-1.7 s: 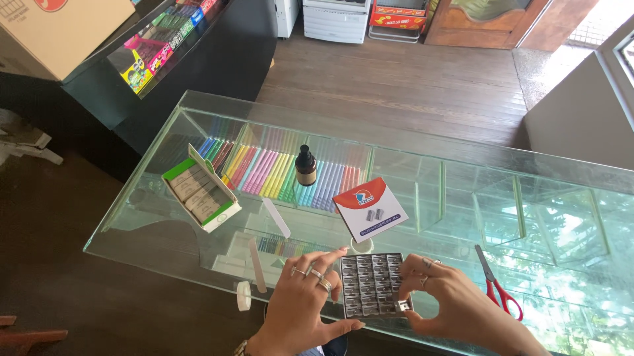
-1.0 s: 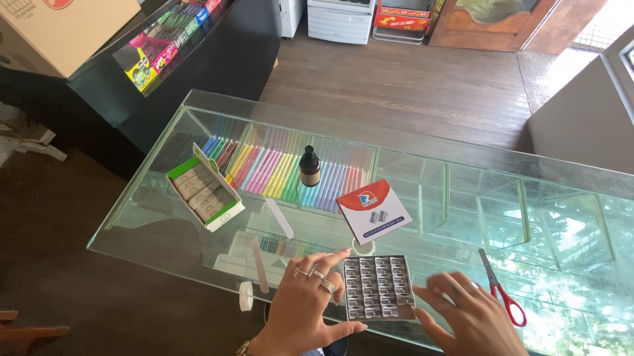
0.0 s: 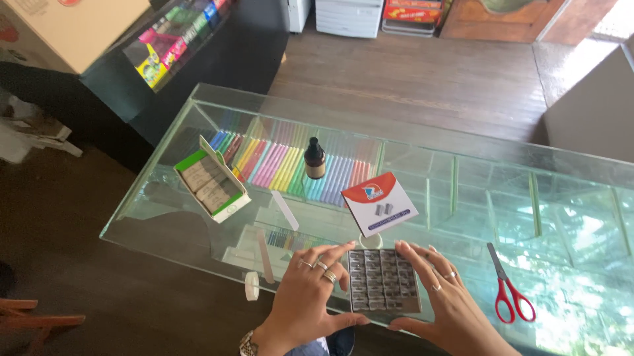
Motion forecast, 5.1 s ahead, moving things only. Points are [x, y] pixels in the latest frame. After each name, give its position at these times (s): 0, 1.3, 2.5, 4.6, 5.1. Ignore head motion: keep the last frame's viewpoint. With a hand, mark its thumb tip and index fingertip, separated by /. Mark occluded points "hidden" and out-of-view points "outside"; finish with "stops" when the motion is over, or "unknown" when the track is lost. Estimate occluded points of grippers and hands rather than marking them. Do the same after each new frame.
tray of metal pencil sharpeners: [383, 281] [414, 299] [447, 298] hidden [383, 256]
red and white box lid: [379, 204] [393, 202] [373, 214] hidden hidden
left hand: [370, 322]/[339, 292] [400, 213]/[375, 180] [353, 221]/[359, 211] unknown
right hand: [392, 326]/[401, 246] [402, 334]/[443, 284] [420, 328]/[486, 291] unknown

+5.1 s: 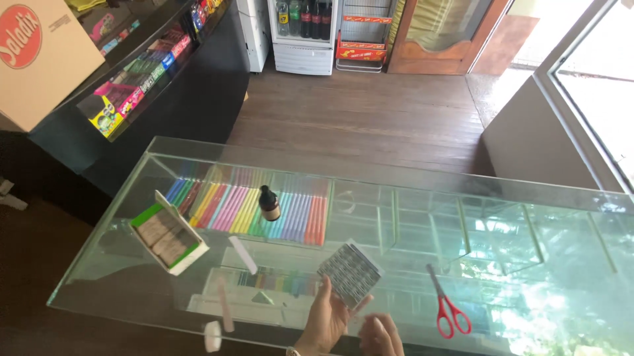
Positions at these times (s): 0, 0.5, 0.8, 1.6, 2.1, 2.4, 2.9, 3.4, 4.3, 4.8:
tray of metal pencil sharpeners: [350, 275] [361, 246] [362, 239] [365, 234] [362, 230] [364, 228] [359, 216] [359, 208] stops
red and white box lid: hidden hidden hidden hidden [352, 244] [354, 243] [353, 234] [349, 225] [358, 222] [357, 222]
left hand: [323, 276]/[347, 268] [341, 257]/[370, 257] [347, 251]/[356, 252] [358, 245]/[363, 252] [359, 249]/[363, 252] [361, 248]/[364, 250] [360, 242]/[363, 257] [366, 260]/[362, 226] stops
right hand: [378, 322]/[362, 324] [381, 270]/[375, 279] [382, 261]/[375, 266] [375, 259]/[365, 245] [380, 260]/[361, 238] [372, 252]/[361, 235] [372, 247]/[354, 227] [362, 229]/[353, 219] unknown

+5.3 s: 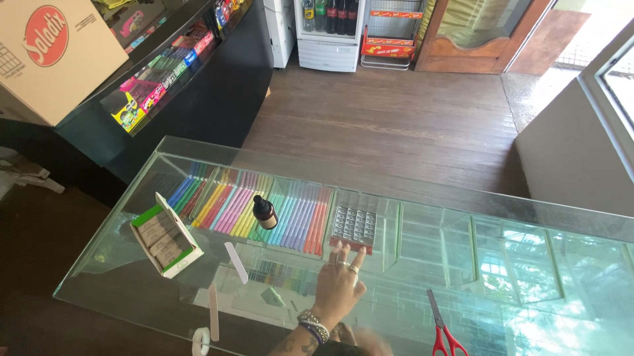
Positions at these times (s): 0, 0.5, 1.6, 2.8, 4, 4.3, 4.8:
tray of metal pencil sharpeners: [354, 226] [353, 233] [351, 239] [348, 249] [352, 278] [349, 278] [354, 272]
red and white box lid: [351, 244] [340, 253] [340, 253] [340, 277] [328, 284] [327, 273] [347, 250]
left hand: [360, 281]/[363, 247] [350, 285]/[349, 267] [344, 271]/[355, 272] [359, 283]/[360, 286] [338, 296]/[337, 299] [340, 296]/[339, 294] [344, 282]/[345, 273]
right hand: [356, 344]/[359, 319] [358, 232]/[364, 215] [340, 261]/[356, 211] [342, 273]/[347, 233] [348, 307]/[351, 258] [347, 305]/[348, 255] [355, 297]/[351, 252]

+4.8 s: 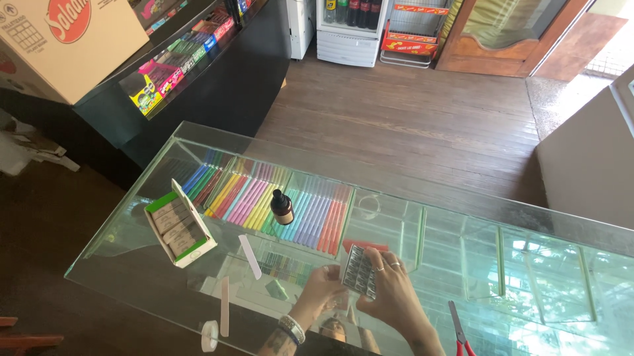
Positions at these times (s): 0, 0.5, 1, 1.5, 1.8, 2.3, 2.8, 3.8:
tray of metal pencil sharpeners: [366, 274] [362, 259] [363, 254] [357, 270] [358, 276] [371, 277] [417, 343] [390, 277]
red and white box lid: [361, 251] [343, 272] [350, 273] [340, 287] [342, 303] [316, 339] [314, 331] [309, 306]
left hand: [354, 283]/[356, 275] [346, 285]/[353, 269] [348, 281]/[336, 288] [351, 295]/[350, 291] [338, 307]/[339, 304] [300, 349]/[308, 344] unknown
right hand: [365, 300]/[364, 253] [362, 281]/[363, 245] [357, 276]/[360, 236] [350, 296]/[361, 245] [348, 298]/[364, 250] [366, 304]/[380, 256] [436, 350]/[436, 320] [378, 309]/[401, 248]

